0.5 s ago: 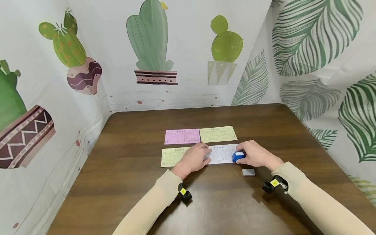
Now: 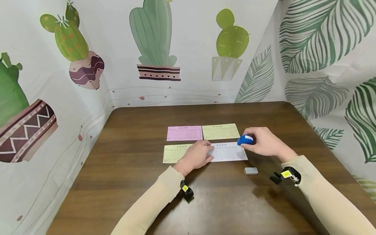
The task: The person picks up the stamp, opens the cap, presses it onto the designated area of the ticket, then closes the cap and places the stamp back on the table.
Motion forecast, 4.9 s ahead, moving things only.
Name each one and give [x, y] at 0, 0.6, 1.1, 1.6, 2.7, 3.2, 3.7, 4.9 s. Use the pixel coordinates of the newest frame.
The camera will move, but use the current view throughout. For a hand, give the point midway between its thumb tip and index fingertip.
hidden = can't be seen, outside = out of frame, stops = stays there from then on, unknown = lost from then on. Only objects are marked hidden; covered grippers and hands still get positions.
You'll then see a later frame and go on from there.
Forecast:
blue stamp: [246, 140] [247, 142] [248, 143] [258, 143] [262, 146] [259, 148] [245, 145] [236, 144]
small gray stamp cap: [251, 170] [251, 170] [251, 170] [251, 170] [234, 153] [212, 139] [221, 141] [229, 144]
left hand: [214, 154] [215, 151] [220, 153] [243, 160] [239, 153] [215, 139] [224, 140] [232, 142]
right hand: [244, 144] [245, 147] [247, 147] [257, 148] [260, 150] [256, 149] [243, 146] [234, 146]

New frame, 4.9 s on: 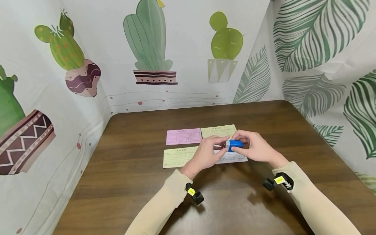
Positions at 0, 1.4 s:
blue stamp: [235, 146] [250, 140]
small gray stamp cap: [227, 146] [243, 144]
left hand: [230, 144] [219, 144]
right hand: [233, 147] [246, 144]

